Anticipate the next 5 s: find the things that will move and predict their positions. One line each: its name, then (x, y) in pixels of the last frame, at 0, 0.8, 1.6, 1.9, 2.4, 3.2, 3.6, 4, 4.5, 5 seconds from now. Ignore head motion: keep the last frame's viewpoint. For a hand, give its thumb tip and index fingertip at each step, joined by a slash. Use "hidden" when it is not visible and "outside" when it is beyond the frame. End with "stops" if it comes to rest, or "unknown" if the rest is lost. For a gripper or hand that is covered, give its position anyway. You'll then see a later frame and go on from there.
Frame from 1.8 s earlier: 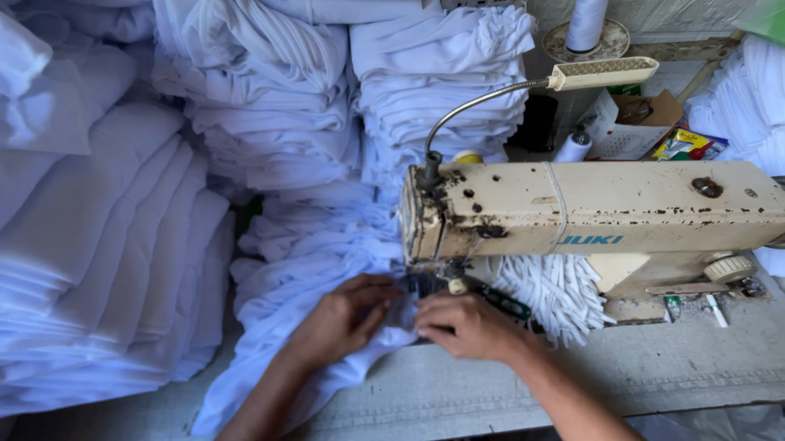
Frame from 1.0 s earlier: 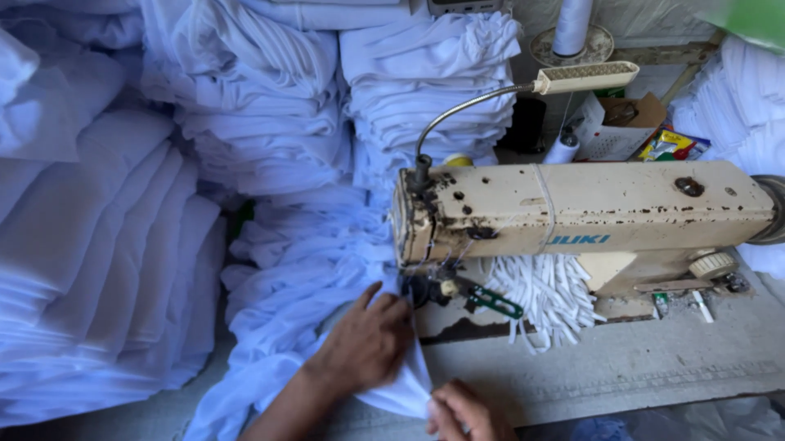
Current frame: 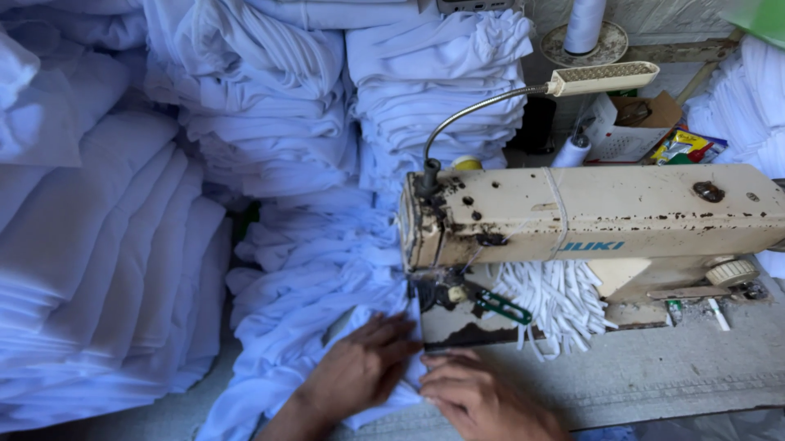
white fabric garment piece: (321, 355) (324, 352) (336, 371) (321, 357) (313, 348) (325, 360) (320, 346) (318, 341) (322, 344) (332, 362)
left hand: (408, 361)/(422, 344) outside/(438, 412) (418, 437)/(414, 440) (402, 376)/(423, 353) (384, 312)/(380, 324) (404, 382)/(431, 357) (404, 347)/(416, 325) (392, 387)/(389, 375) (383, 383)/(383, 388) outside
right hand: (427, 400)/(420, 395) (418, 425)/(404, 397) (444, 426)/(433, 423) (427, 433)/(419, 426) (419, 337)/(415, 337) (429, 430)/(426, 422) (426, 379)/(419, 374) (429, 352)/(402, 334) (433, 408)/(422, 381) outside/(424, 426)

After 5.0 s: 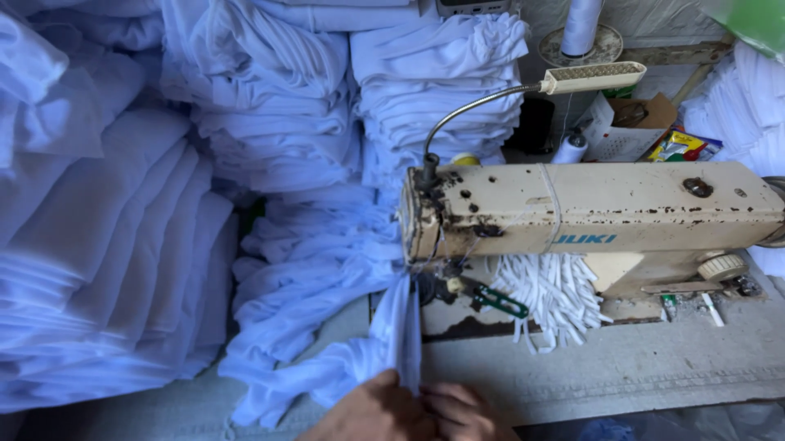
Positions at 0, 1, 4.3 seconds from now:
white fabric garment piece: (334, 349) (309, 308) (307, 323)
left hand: (425, 432)/(410, 434) (384, 297)/(391, 290) (327, 440)/(326, 396)
right hand: (430, 435)/(423, 412) (392, 345)/(382, 320) outside

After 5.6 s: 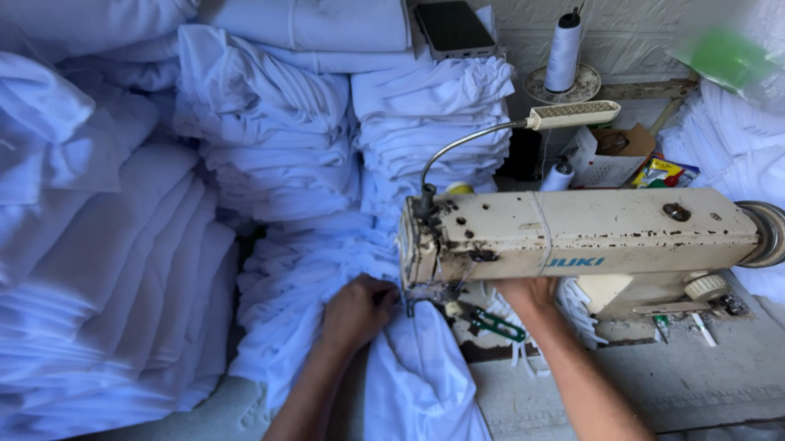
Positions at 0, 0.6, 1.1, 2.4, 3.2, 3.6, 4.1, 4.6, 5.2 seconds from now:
white fabric garment piece: (420, 374) (420, 402) (420, 402) (420, 402) (422, 385) (416, 384) (415, 381) (426, 391) (432, 390)
thin white elastic strip: hidden (447, 415) (367, 400) (414, 388) (420, 325) (416, 336) (412, 320) hidden hidden
left hand: (393, 297)/(396, 289) (427, 433)/(447, 398) (271, 421)/(261, 423) (413, 390)/(420, 370) (408, 330)/(402, 319) (389, 348)/(414, 335) (392, 332)/(402, 320) (436, 338)/(417, 301) (439, 341)/(423, 303)
right hand: (468, 279)/(482, 278) (468, 412)/(462, 410) (494, 378)/(494, 369) (419, 384)/(416, 376) (425, 328)/(424, 321) (437, 332)/(418, 332) (440, 323)/(416, 315) (571, 309)/(583, 308) (551, 324)/(556, 310)

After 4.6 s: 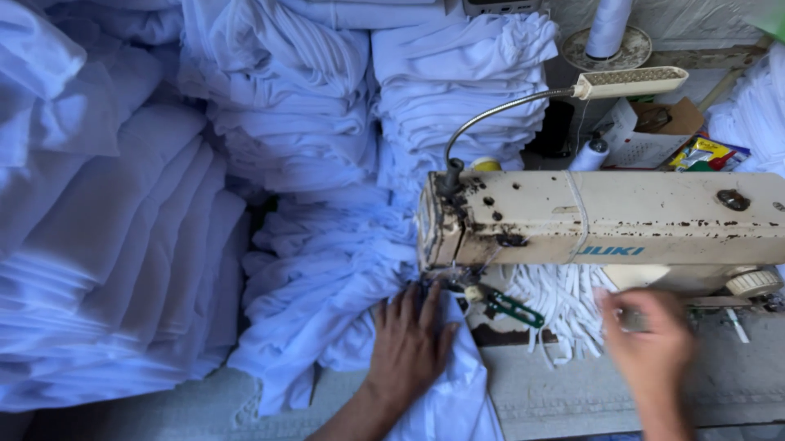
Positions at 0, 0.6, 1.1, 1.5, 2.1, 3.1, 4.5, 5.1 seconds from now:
white fabric garment piece: (442, 380) (447, 378) (402, 367) (403, 370) (397, 373) (360, 390) (342, 370) (360, 377)
green swing-out sewing guide: (513, 307) (513, 307) (490, 305) (496, 301) (505, 318) stops
left hand: (452, 324)/(434, 284) (455, 326)/(439, 287) (413, 319)/(410, 311) (424, 319)/(434, 316) (381, 423)/(385, 429) outside outside/(457, 411) (433, 435)/(454, 425)
right hand: (598, 300)/(611, 300) (575, 315)/(582, 301) (499, 292)/(492, 281) (455, 299)/(462, 302) (427, 375)/(431, 366) (456, 427)/(437, 418) (432, 402)/(420, 392) (453, 412)/(452, 364)

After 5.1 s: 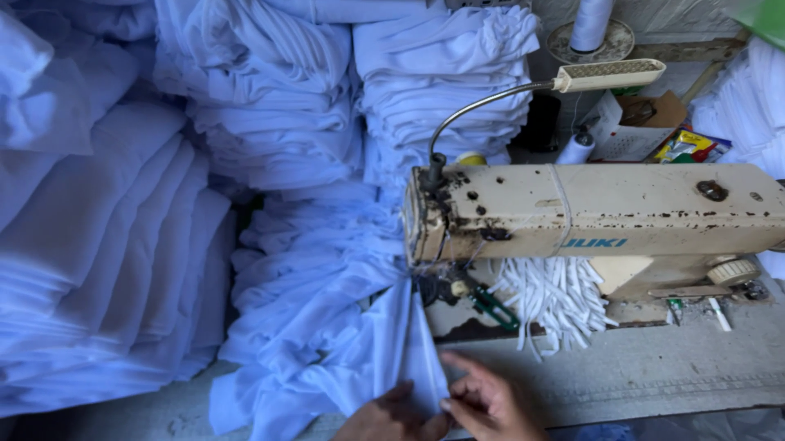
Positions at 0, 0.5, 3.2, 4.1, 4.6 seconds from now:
white fabric garment piece: (350, 374) (335, 365) hidden hidden hidden
left hand: (424, 429)/(445, 419) (414, 360)/(424, 345) (380, 327)/(383, 320) (432, 428)/(427, 413) outside
right hand: (444, 406)/(442, 359) (429, 420)/(423, 408) outside (452, 395)/(444, 377) (449, 420)/(437, 415)

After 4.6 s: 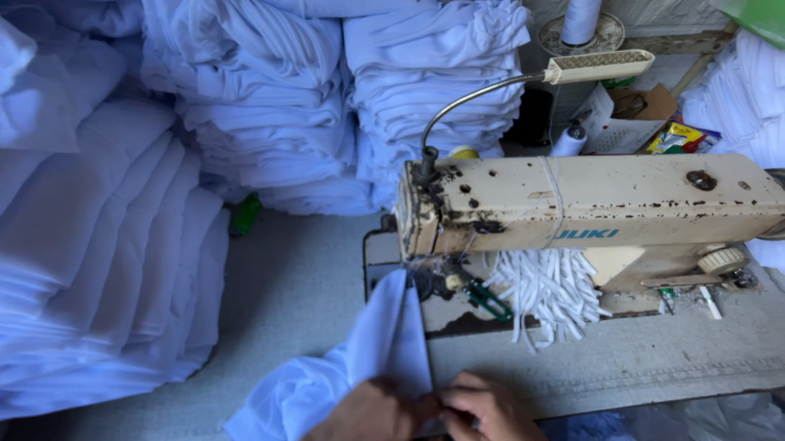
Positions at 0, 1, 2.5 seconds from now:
white fabric garment piece: (350, 367) (340, 324) (330, 350)
left hand: outside/(414, 438) (384, 347)/(374, 338) (415, 363)/(402, 359)
right hand: (444, 413)/(432, 408) (427, 331)/(407, 302) (414, 426)/(409, 412)

